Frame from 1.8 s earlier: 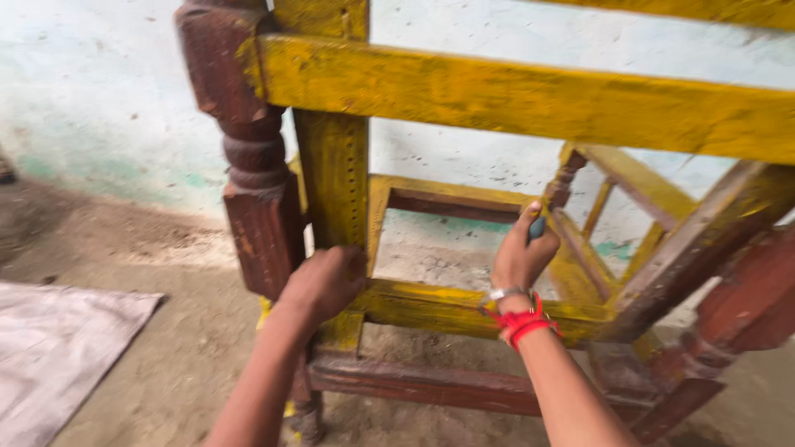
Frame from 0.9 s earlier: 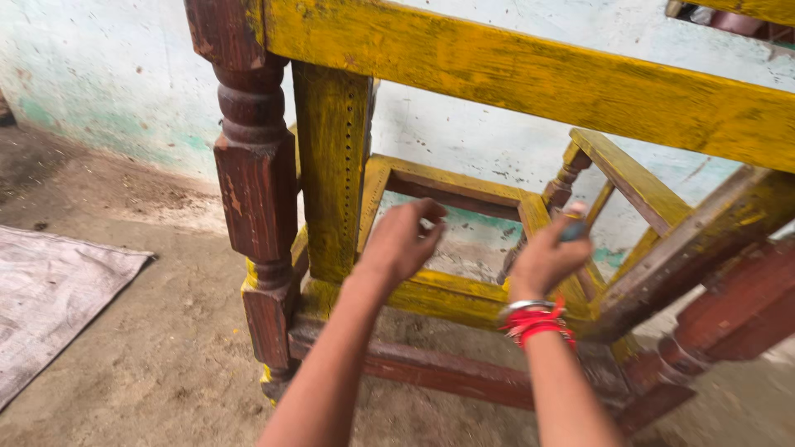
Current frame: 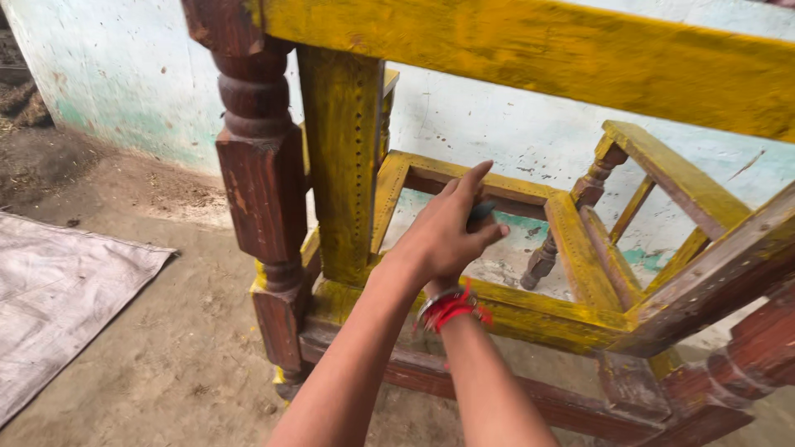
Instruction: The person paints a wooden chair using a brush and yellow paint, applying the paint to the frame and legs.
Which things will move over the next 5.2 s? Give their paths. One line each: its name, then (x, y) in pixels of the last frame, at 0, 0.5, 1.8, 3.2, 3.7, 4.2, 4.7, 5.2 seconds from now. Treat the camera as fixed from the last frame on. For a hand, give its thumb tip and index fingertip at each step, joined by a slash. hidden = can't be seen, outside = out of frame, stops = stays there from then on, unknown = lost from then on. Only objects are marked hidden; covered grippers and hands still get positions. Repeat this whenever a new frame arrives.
paintbrush with blue handle: (470, 226) (509, 259) (499, 236) hidden (466, 231) (452, 243) (435, 220) (456, 232)
left hand: (504, 231)/(484, 166) (570, 228)/(559, 224) (517, 224)/(515, 208) (409, 209)/(413, 194) (484, 216)/(484, 191) (457, 216)/(453, 223) (471, 199)/(445, 223) (481, 199)/(474, 213)
right hand: (453, 220)/(435, 204) (514, 220)/(514, 211) (514, 219)/(485, 210) (391, 242)/(397, 226) (461, 242)/(467, 246) (455, 256)/(461, 257) (407, 248)/(413, 227) (444, 254)/(444, 252)

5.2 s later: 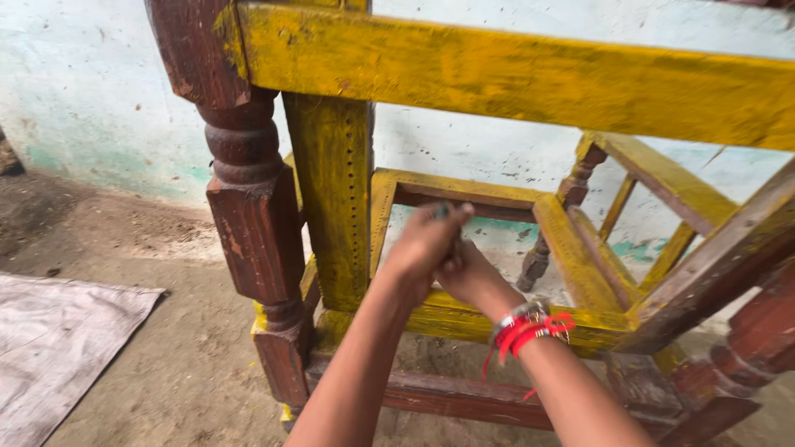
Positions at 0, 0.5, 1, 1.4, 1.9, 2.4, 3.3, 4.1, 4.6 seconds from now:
paintbrush with blue handle: (452, 243) (494, 281) (457, 266) (413, 244) (412, 265) (473, 247) (444, 252) (536, 272) (598, 285)
left hand: (476, 211)/(469, 224) (482, 236)/(480, 262) (492, 218)/(464, 256) (461, 233)/(420, 247) (507, 265)/(488, 252) (515, 234)/(482, 231) (463, 216)/(453, 244) (538, 242)/(522, 242) (623, 256)/(622, 287)
right hand: (441, 265)/(440, 263) (509, 294)/(510, 294) (449, 264)/(455, 273) (376, 258)/(380, 239) (415, 261)/(406, 258) (441, 280)/(444, 254) (445, 265)/(449, 271) (481, 281)/(485, 251) (590, 289)/(591, 268)

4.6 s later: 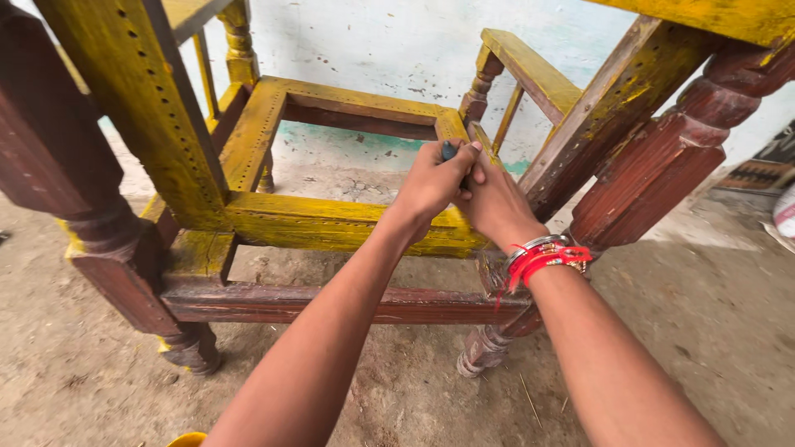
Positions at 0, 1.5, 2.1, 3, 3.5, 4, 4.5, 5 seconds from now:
paintbrush with blue handle: (462, 179) (355, 139) (471, 176) (277, 138) (278, 161) (481, 164) (490, 186) (490, 235)
left hand: (479, 143)/(477, 176) (372, 115)/(352, 137) (471, 136)/(468, 167) (293, 111)/(276, 127) (343, 130)/(332, 135) (502, 149)/(477, 160) (506, 162)/(507, 187) (479, 212)/(479, 232)
right hand: (460, 186)/(462, 166) (333, 172)/(335, 159) (465, 180)/(474, 178) (259, 171)/(265, 171) (276, 174)/(271, 159) (454, 196)/(452, 183) (483, 202)/(494, 205) (478, 223)/(456, 234)

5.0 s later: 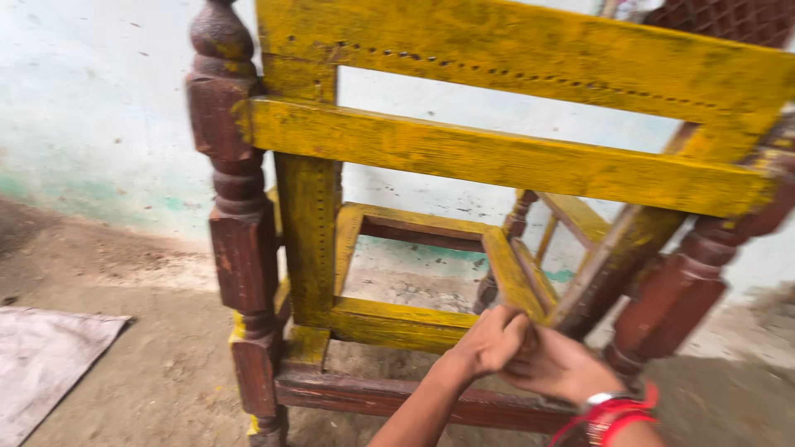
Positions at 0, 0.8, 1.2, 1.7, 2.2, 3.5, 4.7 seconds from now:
paintbrush with blue handle: (534, 338) (538, 394) (502, 386) (406, 368) (479, 375) (390, 362) (308, 356)
left hand: (523, 320)/(524, 335) (537, 436)/(526, 435) (529, 440)/(536, 440) (426, 392)/(439, 386) (485, 409)/(493, 411) (420, 404)/(406, 378) (321, 411)/(327, 395)
right hand: (522, 327)/(504, 336) (522, 409)/(522, 414) (496, 403)/(501, 402) (415, 386)/(419, 385) (468, 382)/(476, 394) (386, 378)/(390, 373) (300, 377)/(315, 366)

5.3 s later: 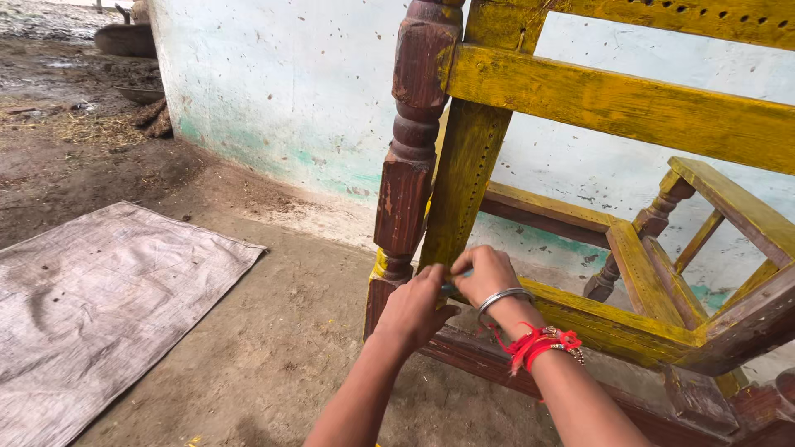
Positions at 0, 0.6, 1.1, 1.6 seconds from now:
paintbrush with blue handle: (447, 288) (461, 275) (470, 263) (444, 279)
left hand: (457, 306)/(443, 271) (446, 282)/(446, 282) (462, 275)/(460, 276) (450, 285)/(441, 280)
right hand: (458, 277)/(454, 267) (465, 280)/(461, 261) (474, 262)/(469, 252) (445, 271)/(449, 264)

